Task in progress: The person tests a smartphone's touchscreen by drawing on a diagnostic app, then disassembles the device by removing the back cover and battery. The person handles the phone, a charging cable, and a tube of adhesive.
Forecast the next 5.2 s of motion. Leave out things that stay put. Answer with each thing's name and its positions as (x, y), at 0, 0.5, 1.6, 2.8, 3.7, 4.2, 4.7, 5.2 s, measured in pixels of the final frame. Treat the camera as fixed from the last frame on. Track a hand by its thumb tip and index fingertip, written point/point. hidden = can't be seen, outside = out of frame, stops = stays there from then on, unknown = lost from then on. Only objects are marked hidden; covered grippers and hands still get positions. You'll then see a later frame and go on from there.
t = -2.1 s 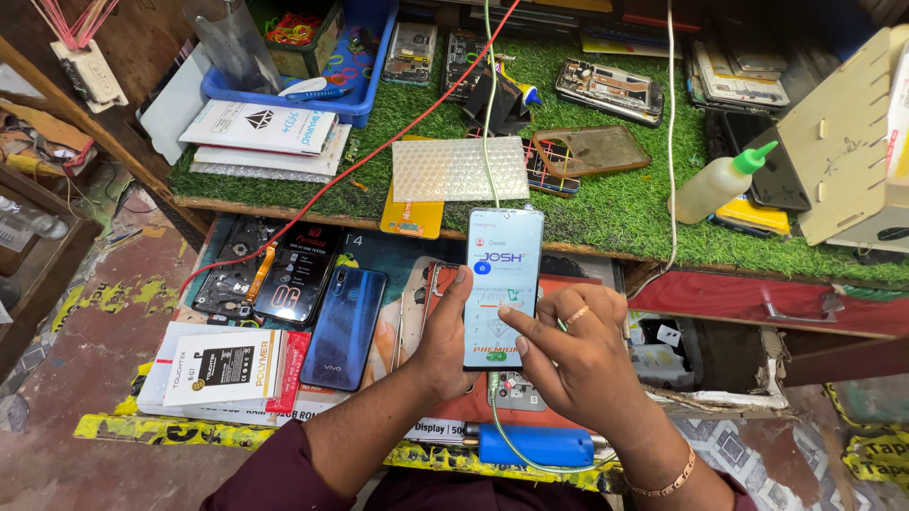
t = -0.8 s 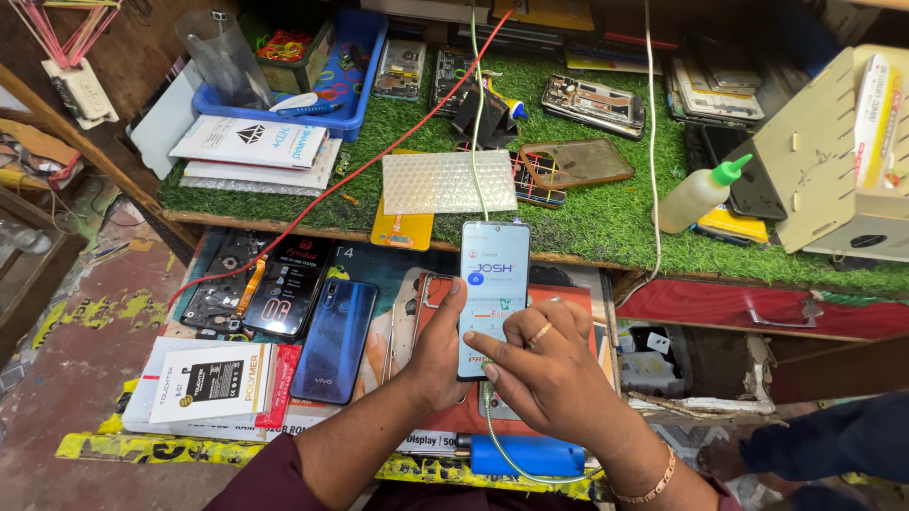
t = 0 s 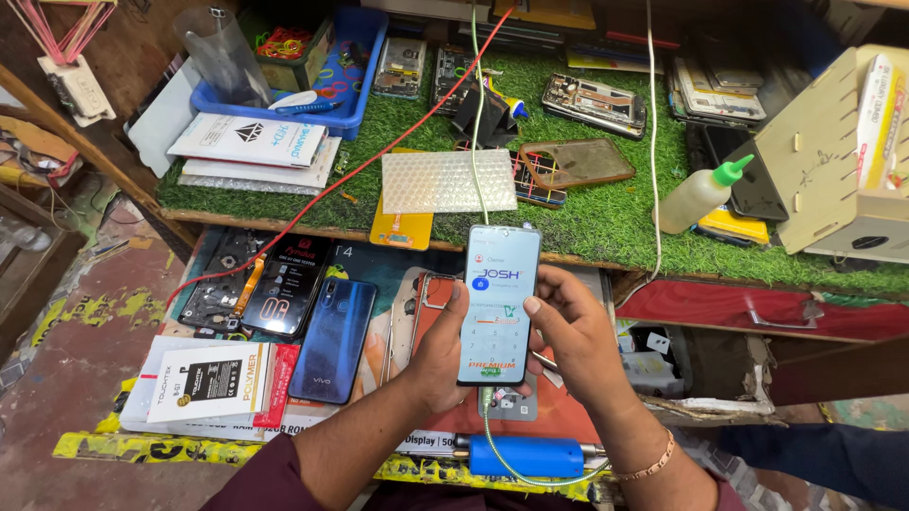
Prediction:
left hand: (452, 283)/(529, 302) (455, 282)/(532, 298) (464, 290)/(512, 294) (461, 282)/(516, 289) (464, 283)/(520, 293) (464, 284)/(518, 295) (483, 300)/(507, 299) (523, 348)/(468, 256)
right hand: (531, 303)/(524, 278) (530, 302)/(524, 277) (536, 301)/(530, 277) (569, 285)/(559, 253) (551, 293)/(534, 281) (552, 289)/(533, 281) (551, 293)/(538, 283) (620, 302)/(675, 209)

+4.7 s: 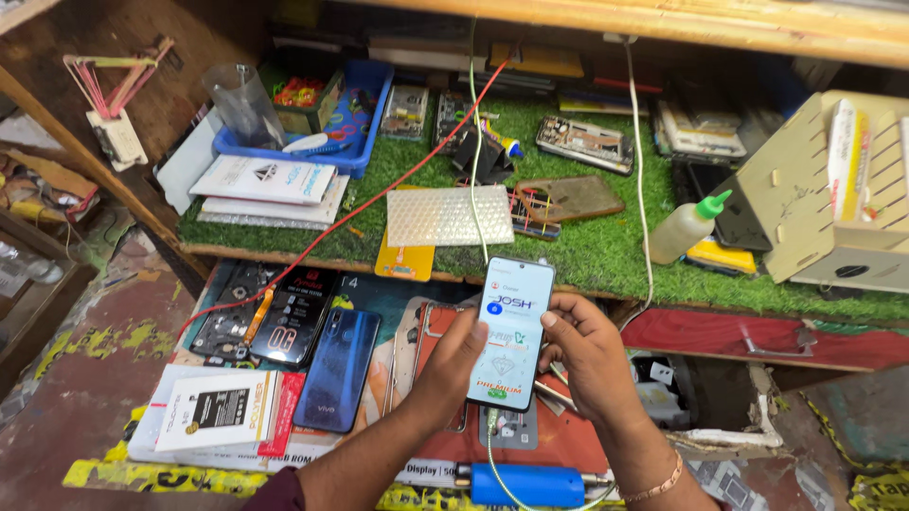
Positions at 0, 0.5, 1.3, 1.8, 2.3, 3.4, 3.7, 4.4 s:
smartphone with JOSH screen film and attached charging cable: (510, 334) (495, 327) (498, 339) (479, 334) (486, 343) (490, 333) (493, 329) (493, 340)
left hand: (483, 323)/(506, 323) (521, 370)/(468, 282) (510, 371)/(492, 295) (453, 313)/(511, 330) (459, 320)/(518, 331) (514, 369)/(481, 285) (501, 336)/(478, 281) (458, 314)/(479, 297)
right hand: (548, 317)/(536, 307) (609, 323)/(656, 237) (552, 302)/(531, 308) (523, 321)/(525, 311) (523, 323)/(525, 309) (511, 326)/(492, 311) (522, 317)/(497, 311) (518, 338)/(496, 322)

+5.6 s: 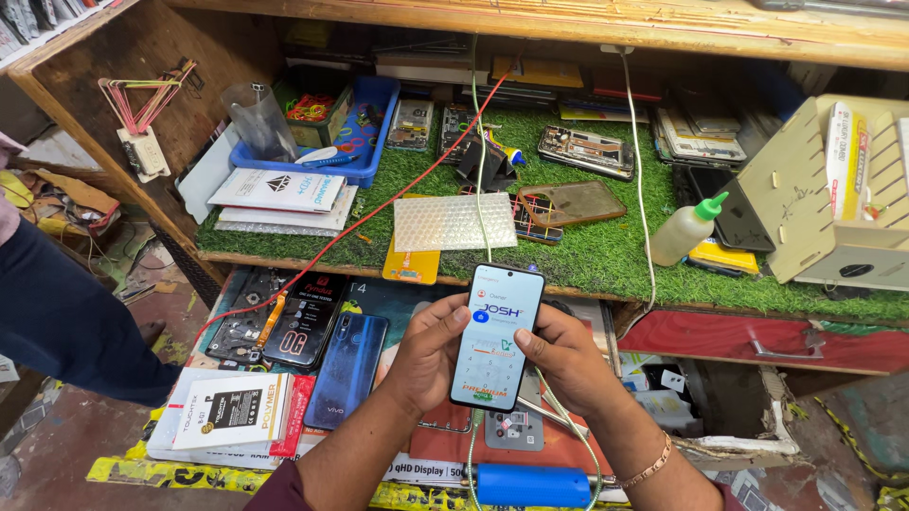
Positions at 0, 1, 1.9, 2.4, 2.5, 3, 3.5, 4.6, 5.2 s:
smartphone with JOSH screen film and attached charging cable: (497, 338) (526, 313) (522, 309) (519, 305) (519, 306) (516, 303) stops
left hand: (464, 309)/(486, 296) (494, 325)/(518, 319) (487, 323)/(518, 317) (484, 322)/(513, 308) (485, 321)/(513, 308) (481, 319)/(512, 306) stops
right hand: (521, 332)/(500, 319) (541, 307)/(532, 279) (508, 338)/(552, 255) (507, 345)/(550, 257) (505, 346)/(550, 257) (507, 354)/(553, 260) (533, 355)/(535, 266) (515, 324)/(517, 283) (503, 351)/(520, 270)

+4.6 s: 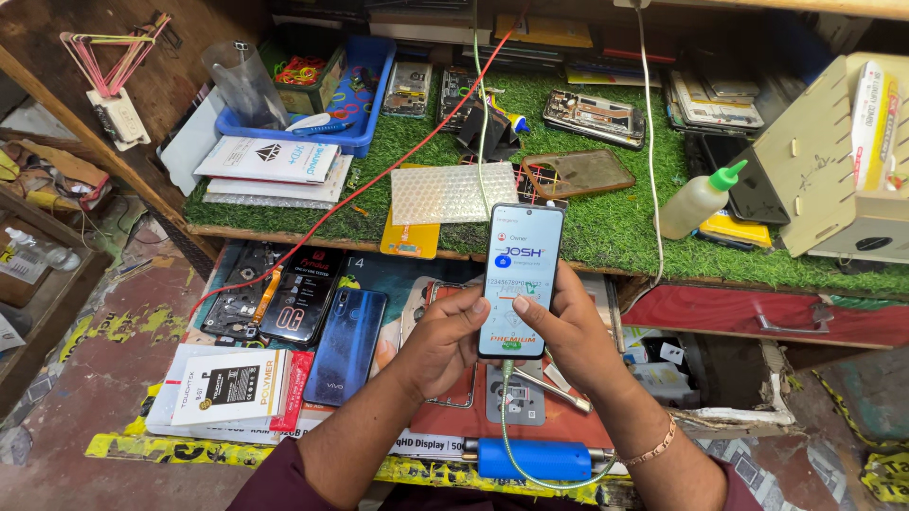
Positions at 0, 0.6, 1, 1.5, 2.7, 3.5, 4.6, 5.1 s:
smartphone with JOSH screen film and attached charging cable: (520, 281) (514, 280) (518, 282) (514, 282) (504, 301) (476, 281) stops
left hand: (482, 299)/(514, 291) (478, 295)/(511, 284) (480, 298)/(512, 286) (464, 281)/(512, 285) (460, 286)/(523, 293) (428, 268)/(498, 267) (438, 274)/(498, 277) (432, 272)/(498, 269)
right hand: (516, 302)/(519, 259) (504, 330)/(523, 245) (545, 283)/(518, 267) (544, 282)/(518, 269) (552, 295)/(541, 259) (497, 335)/(519, 247) (501, 336)/(502, 302) (503, 328)/(513, 261)

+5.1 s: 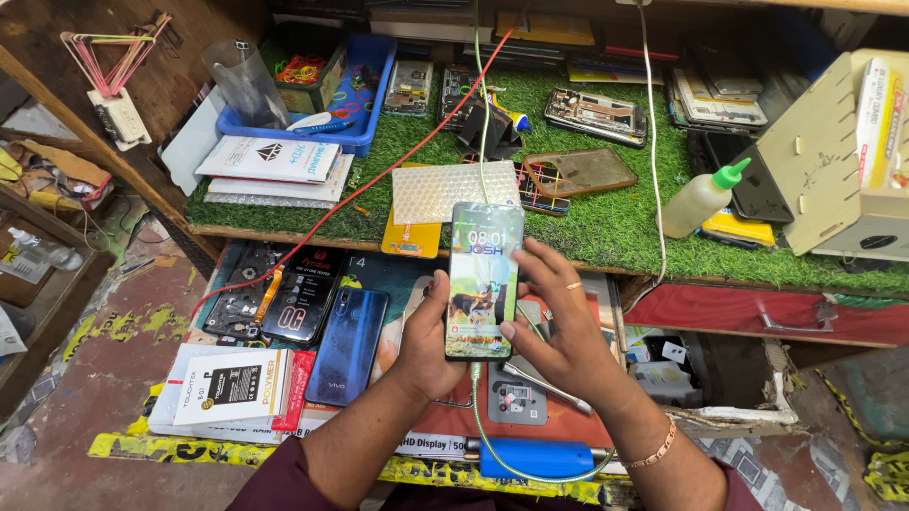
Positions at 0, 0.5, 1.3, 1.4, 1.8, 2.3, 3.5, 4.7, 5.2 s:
smartphone with JOSH screen film and attached charging cable: (483, 281) (482, 281) (470, 281) (470, 281) (465, 277) stops
left hand: (434, 270)/(501, 268) (435, 271)/(499, 266) (431, 277)/(489, 265) (433, 277)/(491, 267) (423, 276)/(482, 260) (424, 275)/(485, 262) (419, 276)/(480, 259) (427, 278)/(491, 268) (420, 276)/(485, 265)
right hand: (506, 327)/(516, 260) (508, 325)/(515, 260) (474, 373)/(463, 331) (473, 371)/(462, 328) (486, 365)/(472, 332) (474, 381)/(463, 337) (491, 358)/(499, 310) (464, 397)/(452, 334) (475, 381)/(473, 326)

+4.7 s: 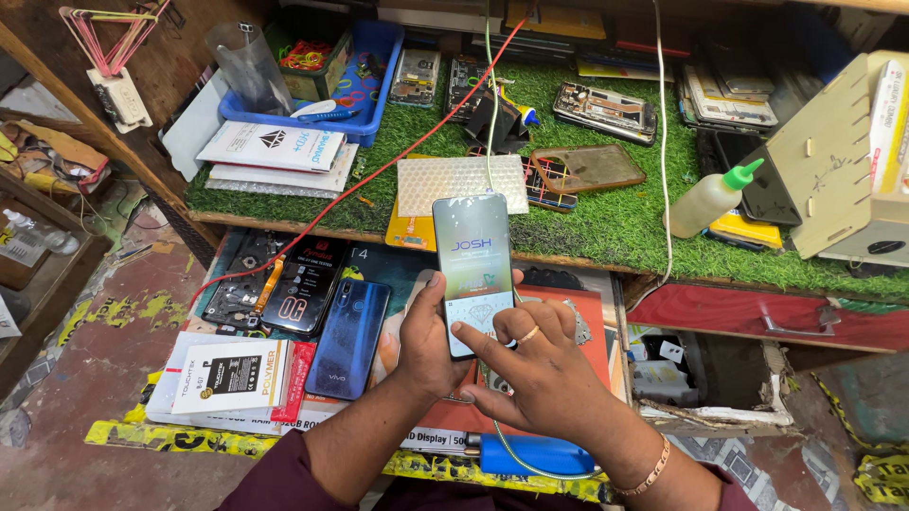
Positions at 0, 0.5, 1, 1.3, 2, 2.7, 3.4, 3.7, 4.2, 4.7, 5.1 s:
right hand: (469, 393)/(459, 329) (481, 377)/(481, 321) (521, 339)/(507, 313) (519, 351)/(501, 322) (499, 362)/(476, 331) (490, 370)/(461, 340) (496, 359)/(472, 327) (494, 355)/(473, 321) (520, 333)/(506, 305) (509, 356)/(491, 326) (506, 341)/(490, 315)

